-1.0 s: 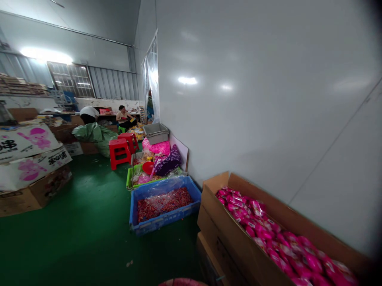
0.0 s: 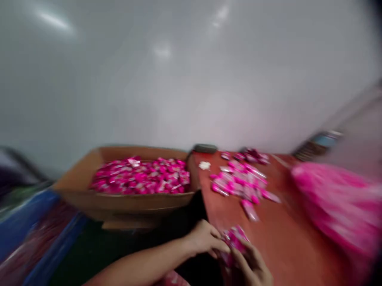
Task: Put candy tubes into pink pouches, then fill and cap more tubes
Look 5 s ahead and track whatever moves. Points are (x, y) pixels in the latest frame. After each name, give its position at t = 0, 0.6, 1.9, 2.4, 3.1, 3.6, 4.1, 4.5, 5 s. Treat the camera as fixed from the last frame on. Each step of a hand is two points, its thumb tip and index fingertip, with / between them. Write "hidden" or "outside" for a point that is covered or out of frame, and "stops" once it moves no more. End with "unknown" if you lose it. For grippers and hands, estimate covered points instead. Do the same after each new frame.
pink printed pouch: (230, 240) (211, 196) (220, 199) (226, 199) (230, 203) (230, 203) (229, 206) (227, 205) (224, 205)
pink-capped candy tube: (249, 211) (250, 202) (235, 216) (233, 217) (231, 218) (234, 217) (233, 219) (231, 217) (229, 219)
left hand: (234, 248)/(232, 252) (210, 198)/(210, 199) (221, 198)/(220, 201) (228, 201)/(228, 208) (237, 213)/(233, 219) (236, 213)/(232, 223) (235, 216)/(231, 221) (233, 213)/(230, 220) (229, 215)/(227, 221)

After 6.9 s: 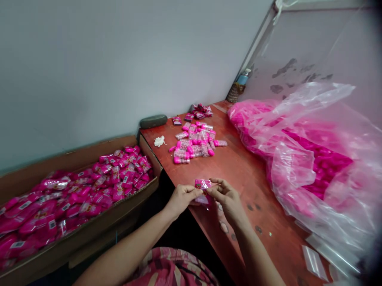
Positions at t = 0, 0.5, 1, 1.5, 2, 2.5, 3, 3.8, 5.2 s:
pink printed pouch: (202, 188) (174, 185) (175, 181) (180, 178) (188, 176) (193, 173) (195, 176) (194, 178) hidden
pink-capped candy tube: hidden (180, 152) (215, 178) (223, 177) (199, 191) (199, 192) (199, 194) (199, 197) hidden
left hand: (203, 189)/(204, 196) (176, 184)/(176, 188) (174, 179)/(176, 181) (179, 174)/(180, 177) (189, 173)/(191, 179) (199, 181)/(197, 187) (202, 183)/(201, 192) (198, 184)/(201, 190) (209, 195)/(217, 192)
right hand: (209, 187)/(211, 180) (182, 155)/(178, 148) (223, 173)/(213, 167) (218, 179)/(219, 183) (198, 191)/(197, 192) (197, 193)/(196, 194) (201, 194)/(199, 195) (202, 204)/(204, 198) (221, 194)/(224, 188)

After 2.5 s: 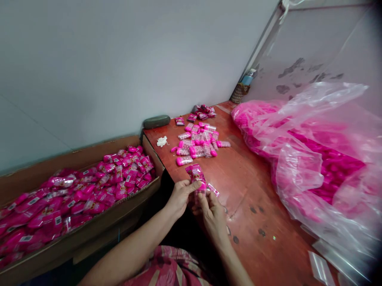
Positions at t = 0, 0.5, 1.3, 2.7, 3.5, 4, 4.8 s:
pink printed pouch: hidden hidden hidden (215, 195) (176, 183) (180, 175) (194, 174)
pink-capped candy tube: (184, 160) (184, 160) (184, 160) (184, 160) (181, 161) (197, 192) (198, 193)
left hand: (201, 182)/(199, 189) (204, 185)/(203, 193) (200, 186)/(203, 192) (211, 196)/(220, 194) (178, 181)/(177, 186) (179, 173)/(179, 175) (198, 181)/(197, 188)
right hand: (199, 194)/(198, 195) (203, 195)/(201, 197) (204, 205)/(206, 199) (224, 196)/(227, 190) (185, 162)/(182, 159) (200, 191)/(196, 192) (200, 195)/(199, 192)

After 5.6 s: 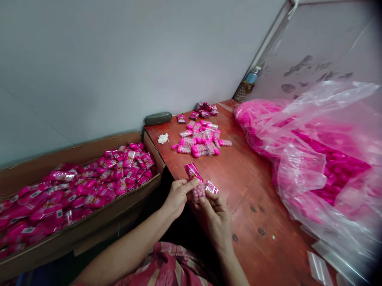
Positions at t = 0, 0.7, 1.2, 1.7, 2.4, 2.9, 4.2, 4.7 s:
pink printed pouch: hidden hidden (209, 193) (214, 193) (195, 185) (183, 174) (205, 173) (203, 175)
pink-capped candy tube: hidden hidden hidden hidden (217, 144) (216, 154) (208, 192) (206, 192)
left hand: (199, 180)/(200, 185) (199, 191)/(202, 198) (188, 180)/(188, 170) (211, 193)/(217, 189) (195, 182)/(194, 188) (183, 169)/(183, 172) (210, 181)/(206, 189) (209, 182)/(207, 189)
right hand: (202, 199)/(204, 192) (199, 197)/(203, 196) (226, 191)/(222, 196) (223, 194)/(224, 190) (211, 148)/(211, 148) (213, 155)/(212, 161) (205, 194)/(201, 198) (210, 197)/(207, 190)

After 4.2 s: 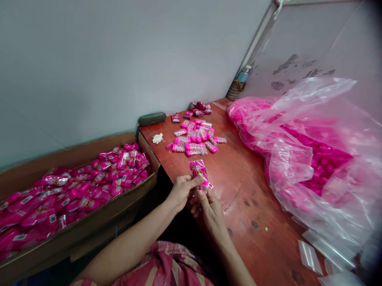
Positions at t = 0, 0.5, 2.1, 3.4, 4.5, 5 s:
pink printed pouch: (198, 170) (196, 172) (117, 186) stops
pink printed pouch: hidden hidden (198, 184) (186, 169) (192, 168) (192, 171)
left hand: (203, 177)/(200, 185) (202, 179)/(201, 186) (199, 182)/(198, 188) (186, 167)/(186, 171) (197, 177)/(196, 185) (197, 179)/(197, 189)
right hand: (199, 191)/(196, 194) (204, 193)/(201, 187) (202, 176)/(202, 171) (195, 188)/(193, 189) (196, 186)/(193, 189) (195, 189)/(193, 192)

